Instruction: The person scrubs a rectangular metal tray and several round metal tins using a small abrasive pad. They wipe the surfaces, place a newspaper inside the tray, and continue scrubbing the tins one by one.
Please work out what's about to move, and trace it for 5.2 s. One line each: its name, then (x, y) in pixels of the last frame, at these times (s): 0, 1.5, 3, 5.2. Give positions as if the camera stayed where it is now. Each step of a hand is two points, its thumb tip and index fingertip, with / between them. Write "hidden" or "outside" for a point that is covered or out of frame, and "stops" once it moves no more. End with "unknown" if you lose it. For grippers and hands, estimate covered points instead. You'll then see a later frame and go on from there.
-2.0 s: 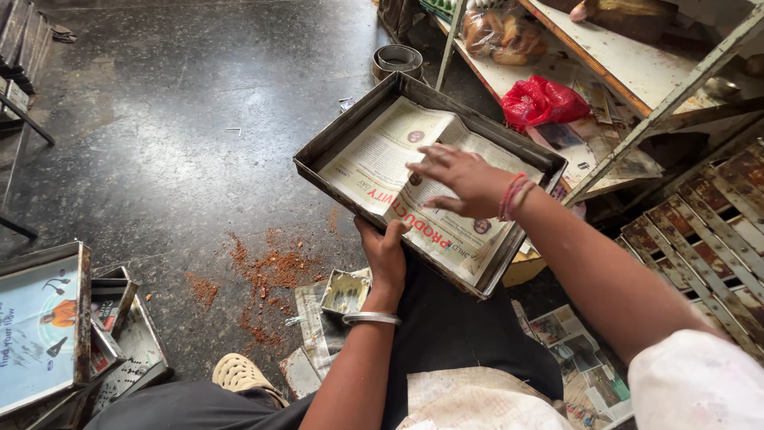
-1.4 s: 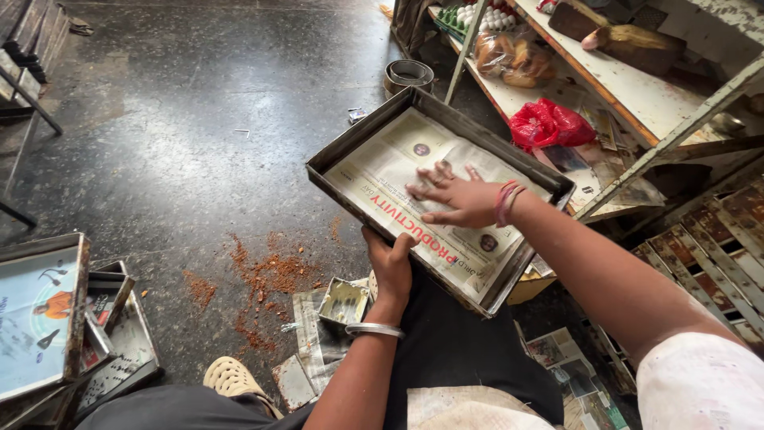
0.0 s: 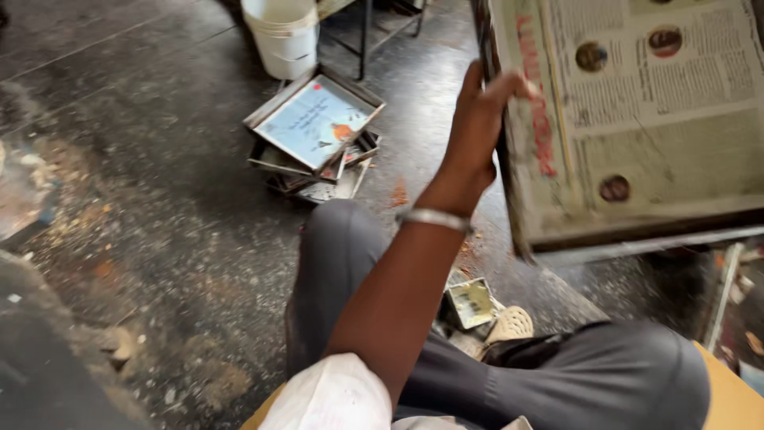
rectangular metal tray lined with newspaper: (639, 113) (303, 41) hidden hidden
left hand: (522, 96)/(514, 74) (443, 66)/(404, 7) (438, 192)/(454, 156) (362, 167)/(354, 150)

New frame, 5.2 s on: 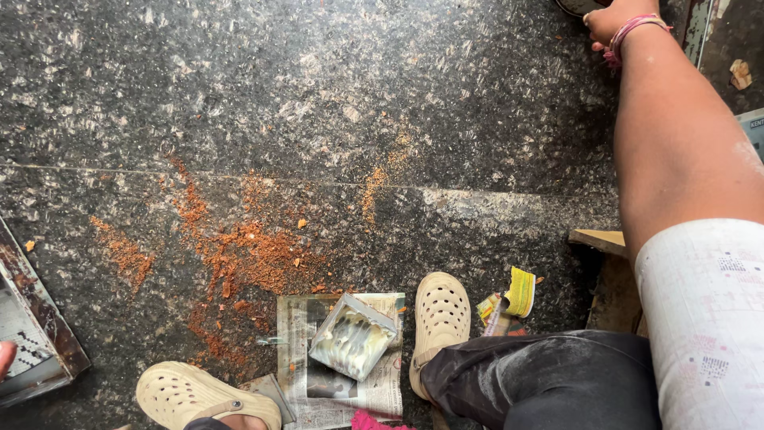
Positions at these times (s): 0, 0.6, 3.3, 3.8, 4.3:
small round metal tin: hidden hidden hidden (596, 72) (624, 63)
stack of large round metal tins: hidden hidden (615, 76) (585, 79) (595, 62)
dark round metal tin: (587, 5) (589, 7) (539, 125) stops
left hand: (75, 371)/(40, 327) (54, 376)/(47, 338) (229, 377)/(175, 291) (234, 378)/(180, 274) outside/(199, 321)
right hand: (590, 20)/(599, 33) (570, 31)/(591, 19) (530, 70)/(540, 53) (593, 21)/outside unknown

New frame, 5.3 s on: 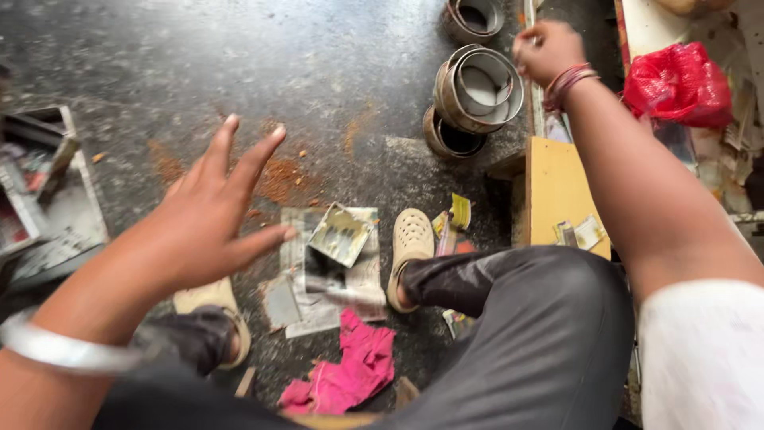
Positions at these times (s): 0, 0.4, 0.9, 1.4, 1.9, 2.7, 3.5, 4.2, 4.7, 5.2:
small round metal tin: (483, 84) (501, 73) (259, 84) (171, 140) (198, 154) (229, 92) (337, 55) (353, 46) (345, 84) (348, 60)
flat rusty metal scraper: (282, 301) (282, 301) (282, 301) (282, 301) (300, 251) (388, 9) outside (373, 7) (350, 64) (346, 45)
left hand: (289, 233)/(280, 130) (235, 208)/(202, 100) (131, 90)/(165, 92) (156, 134)/(108, 125) (189, 133)/(81, 74) (178, 47)/(168, 50) outside outside outside outside/(304, 9)
right hand: (513, 51)/(515, 47) (510, 103)/(505, 99) (328, 85)/(332, 83) (275, 212)/(288, 201) (257, 287)/(280, 267) outside (308, 37)/outside (332, 29)/outside (318, 48)/(334, 3) (317, 52)/(326, 10)

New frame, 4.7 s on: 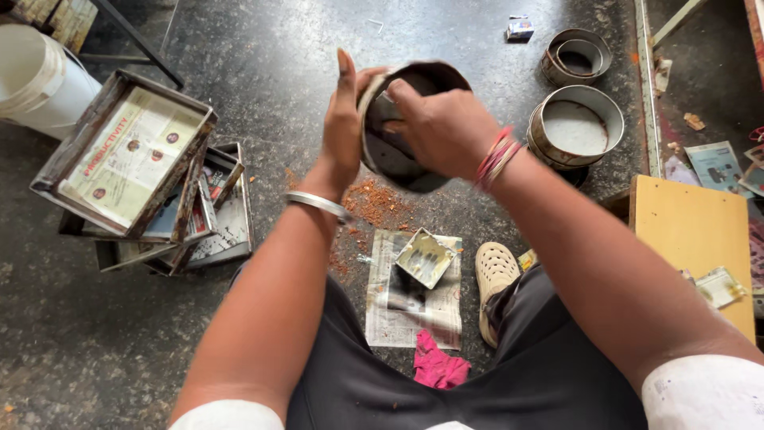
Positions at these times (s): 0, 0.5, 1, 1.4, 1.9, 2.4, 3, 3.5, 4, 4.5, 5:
small round metal tin: (418, 127) (422, 109) (423, 127) (418, 138) (418, 134) (416, 133) (396, 168) (394, 142) (401, 118) (410, 124) (415, 119)
flat rusty metal scraper: (392, 125) (380, 120) (384, 133) (387, 132) (397, 155) (406, 150) (393, 144) (377, 135) (428, 137) (422, 158) (461, 139)
left hand: (346, 54)/(403, 64) (338, 50)/(392, 75) (363, 65)/(394, 65) (352, 74)/(377, 48) (349, 65)/(400, 82) (341, 61)/(401, 80) (379, 74)/(404, 109) (386, 109)/(392, 96) (399, 114)/(381, 73) (400, 104)/(392, 81) (389, 84)/(393, 70)
right hand: (397, 103)/(410, 73) (396, 106)/(404, 78) (403, 110)/(414, 84) (399, 120)/(405, 100) (392, 140)/(392, 123) (380, 138)/(389, 120) (380, 171)/(380, 160) (409, 133)/(420, 126) (437, 145)/(435, 132) (411, 129)/(406, 125) (408, 136)/(415, 126)

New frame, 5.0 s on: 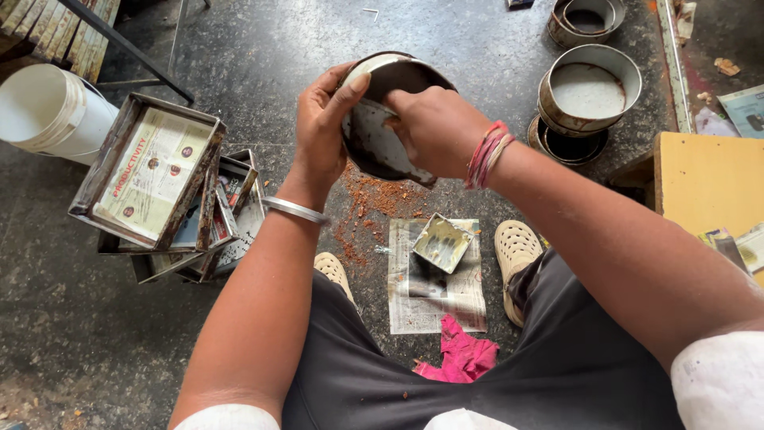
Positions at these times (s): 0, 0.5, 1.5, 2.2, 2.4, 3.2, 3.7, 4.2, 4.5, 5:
small round metal tin: (398, 115) (403, 107) (400, 126) (370, 106) (377, 104) (360, 105) (350, 108) (338, 86) (337, 93) (323, 82)
flat rusty metal scraper: (392, 143) (388, 131) (386, 153) (425, 140) (391, 170) (387, 176) (393, 145) (363, 165) stops
left hand: (365, 84)/(372, 67) (361, 76)/(370, 58) (364, 100)/(378, 84) (360, 114)/(349, 81) (368, 122)/(353, 83) (363, 124)/(338, 80) (356, 128)/(331, 87) (309, 111)/(301, 78) (316, 125)/(298, 75) (310, 125)/(282, 74)
right hand: (394, 132)/(400, 121) (404, 111)/(401, 103) (397, 124)/(398, 116) (428, 138)/(434, 121) (383, 158)/(388, 130) (377, 149)/(372, 122) (378, 151)/(372, 131) (357, 151)/(346, 109) (368, 154)/(351, 112) (364, 144)/(357, 122)

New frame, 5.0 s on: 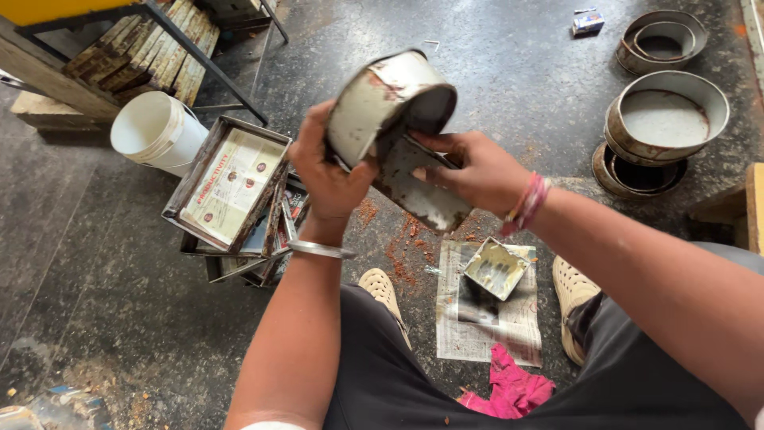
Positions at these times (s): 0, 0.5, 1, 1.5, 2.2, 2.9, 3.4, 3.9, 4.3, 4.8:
small round metal tin: (389, 110) (381, 112) (395, 111) (406, 106) (409, 236) (403, 261) (402, 264) (402, 265) (405, 263) (422, 249)
flat rusty metal scraper: (420, 182) (422, 155) (487, 106) (474, 120) (457, 220) (432, 267) (432, 270) (435, 271) hidden hidden
left hand: (374, 149)/(351, 101) (359, 120)/(346, 104) (359, 114)/(372, 110) (386, 108)/(369, 116) (428, 186)/(413, 197) (434, 212)/(423, 228) (436, 217)/(420, 231) (438, 216)/(416, 236) (437, 218)/(418, 232) (434, 213)/(436, 197)
right hand: (421, 167)/(415, 145) (427, 157)/(420, 104) (477, 100)/(495, 68) (454, 128)/(486, 80) (491, 215)/(464, 205) (458, 256)/(450, 247) (454, 257)/(450, 253) (448, 255)/(445, 248) (457, 259)/(444, 248) (454, 248)/(460, 245)

